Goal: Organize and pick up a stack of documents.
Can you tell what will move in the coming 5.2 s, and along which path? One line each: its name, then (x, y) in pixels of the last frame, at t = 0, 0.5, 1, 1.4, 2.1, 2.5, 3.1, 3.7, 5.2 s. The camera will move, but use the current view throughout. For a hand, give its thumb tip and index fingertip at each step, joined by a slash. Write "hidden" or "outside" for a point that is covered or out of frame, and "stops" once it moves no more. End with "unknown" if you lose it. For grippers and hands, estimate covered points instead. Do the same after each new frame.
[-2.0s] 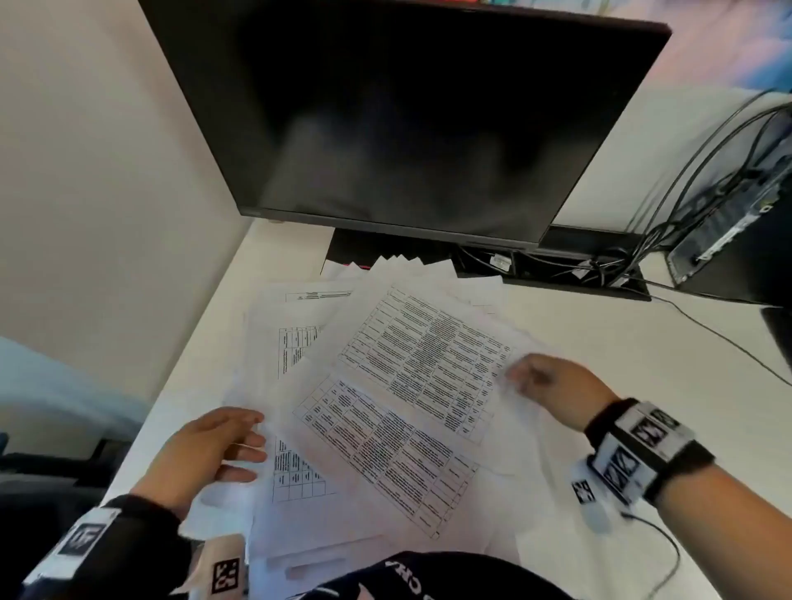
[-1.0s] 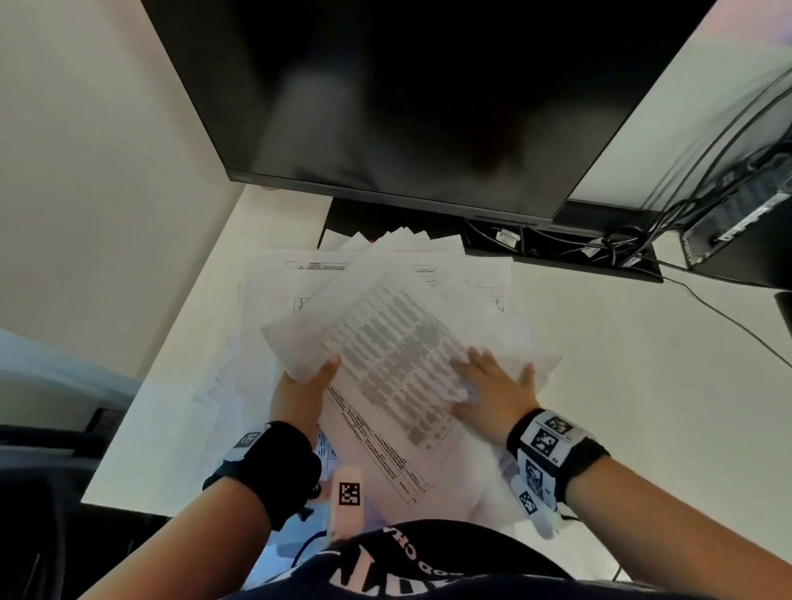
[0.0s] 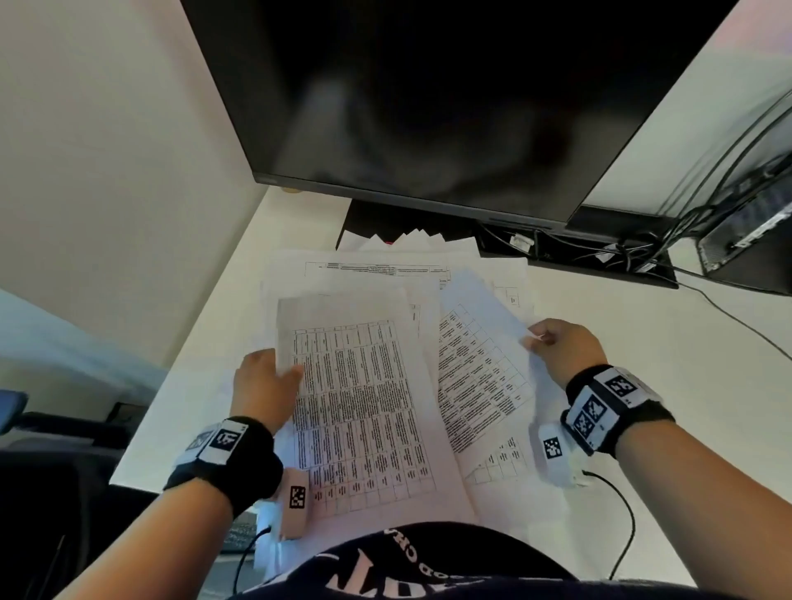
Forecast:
stack of printed papers: (371, 406) (402, 400) (411, 395) (393, 388) (383, 387) (404, 370) (423, 383) (428, 370) (459, 257)
left hand: (305, 360)/(293, 364) (335, 387)/(319, 356) (352, 383)/(333, 350) (330, 365)/(316, 370) (340, 372)/(325, 369) (362, 369)/(340, 383) (380, 368)/(367, 348) (364, 320)/(365, 310) (376, 290)/(372, 269)
right hand: (522, 337)/(527, 335) (519, 384)/(528, 373) (531, 354)/(535, 356) (499, 345)/(508, 347) (473, 298)/(472, 353) (510, 267)/(500, 294) (494, 321)/(493, 310) (507, 292)/(504, 296) (533, 283)/(544, 261)

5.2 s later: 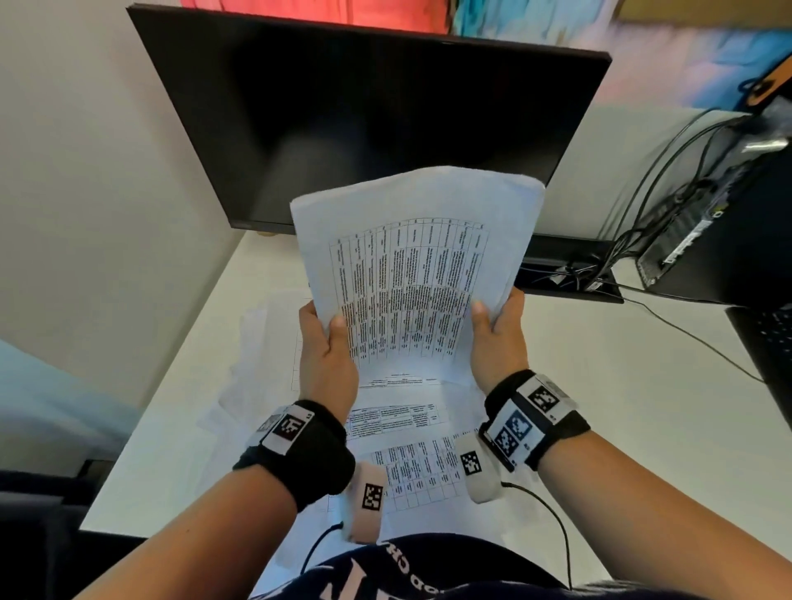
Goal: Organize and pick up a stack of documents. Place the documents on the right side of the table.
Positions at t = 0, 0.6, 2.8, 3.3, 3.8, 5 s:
stack of printed papers: (413, 282) (415, 283) hidden hidden (645, 388) (645, 388)
stack of printed papers: (402, 433) (402, 433) (402, 433) (402, 433) hidden (386, 374)
right hand: (478, 301)/(487, 281) (473, 317)/(477, 303) unknown

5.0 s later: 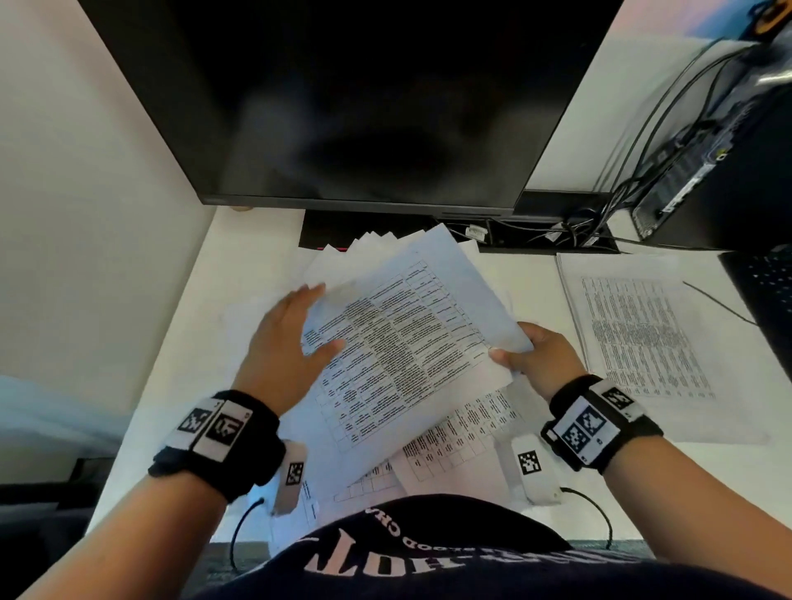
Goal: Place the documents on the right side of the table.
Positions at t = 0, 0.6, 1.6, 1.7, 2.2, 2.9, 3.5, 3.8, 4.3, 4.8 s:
stack of printed papers: (394, 353) (419, 370) (360, 386) (363, 383) (370, 393) (375, 412) (349, 395) (351, 397) (373, 386) (331, 368)
left hand: (341, 339)/(319, 282) (337, 392)/(354, 399) (307, 379)/(298, 379) (310, 379)/(289, 376) (319, 396)/(296, 381) (333, 428)/(324, 414) (311, 396)/(301, 398) (311, 396)/(295, 391) (333, 380)/(328, 378) (297, 370)/(282, 373)
right hand: (490, 352)/(494, 335) (504, 369)/(505, 342) (471, 383)/(472, 382) (463, 387)/(465, 383) (450, 373)/(450, 382) (459, 370)/(485, 336) (488, 393)/(498, 366) (476, 345)/(475, 341) (467, 383)/(464, 382) (430, 364)/(428, 355)

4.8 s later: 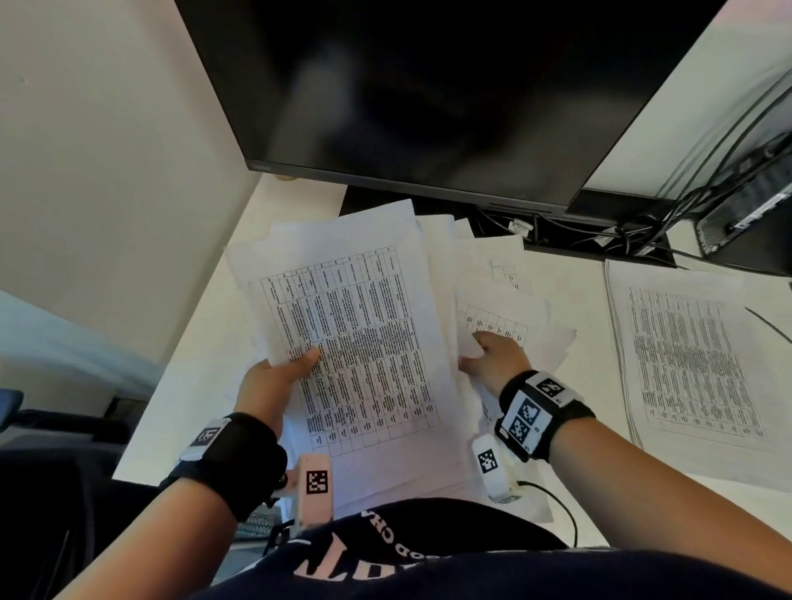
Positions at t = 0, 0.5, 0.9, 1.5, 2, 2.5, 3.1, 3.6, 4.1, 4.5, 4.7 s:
stack of printed papers: (356, 349) (405, 343) (407, 347) (424, 369) (424, 315) (490, 202) (485, 249) (468, 255) (467, 254) (472, 248) (464, 240)
left hand: (324, 347)/(308, 347) (364, 330)/(340, 316) (354, 336)/(346, 333) (352, 378)/(365, 363) (360, 312)/(351, 298) (389, 244)/(389, 205) (407, 227)/(404, 199) (413, 250)/(404, 227) (365, 234)/(376, 238) (374, 254)/(382, 239) (376, 276)/(386, 260)
right hand: (457, 358)/(455, 349) (504, 345)/(502, 332) (528, 351)/(518, 341) (492, 367)/(509, 367) (505, 343)/(501, 322) (570, 262)/(607, 221) (554, 248)/(591, 216) (571, 182)/(625, 99) (550, 249)/(573, 216) (550, 281)/(552, 278) (528, 305)/(526, 284)

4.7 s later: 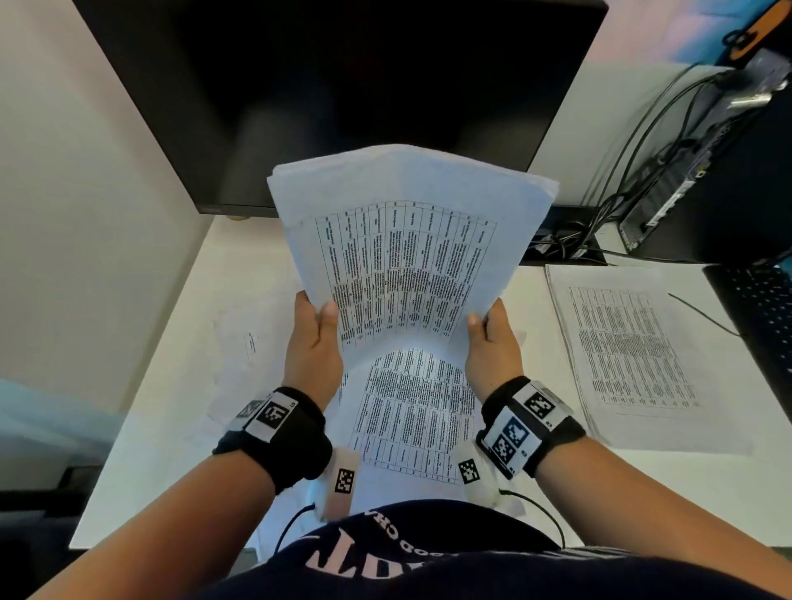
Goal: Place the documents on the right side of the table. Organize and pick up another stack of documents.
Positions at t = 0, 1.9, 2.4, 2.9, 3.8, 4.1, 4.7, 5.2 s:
stack of printed papers: (408, 260) hidden (621, 352) (630, 348) stops
stack of printed papers: (411, 411) (411, 411) (411, 411) (411, 411) (372, 396) (327, 404) (320, 404) (314, 386)

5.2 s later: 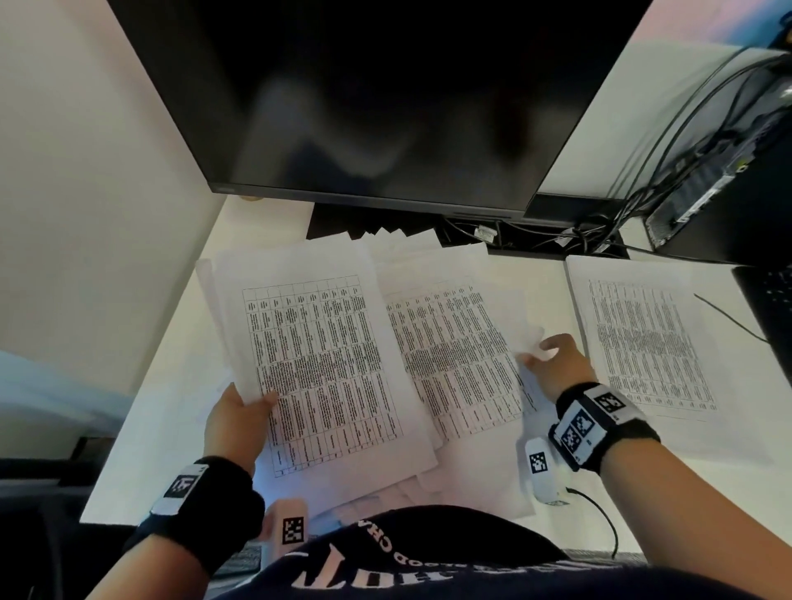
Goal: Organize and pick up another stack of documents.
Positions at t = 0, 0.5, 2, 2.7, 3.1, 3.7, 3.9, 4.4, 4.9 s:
stack of printed papers: (324, 374) (339, 370) (319, 386) (323, 382) (321, 387) (313, 386) (312, 382) (323, 392) (320, 392)
left hand: (272, 389)/(263, 381) (273, 383)/(265, 372) (252, 396)/(240, 381) (245, 394)/(236, 380) (254, 395)/(248, 378) (233, 398)/(224, 385) (240, 392)/(232, 380) (248, 401)/(243, 389) (249, 399)/(243, 387)
right hand: (527, 356)/(543, 350) (533, 358)/(531, 356) (513, 369)/(517, 336) (522, 358)/(529, 359) (479, 361)/(503, 370) (494, 359)/(501, 358) (466, 376)/(475, 368) (438, 393)/(451, 390) (449, 379)/(481, 364)

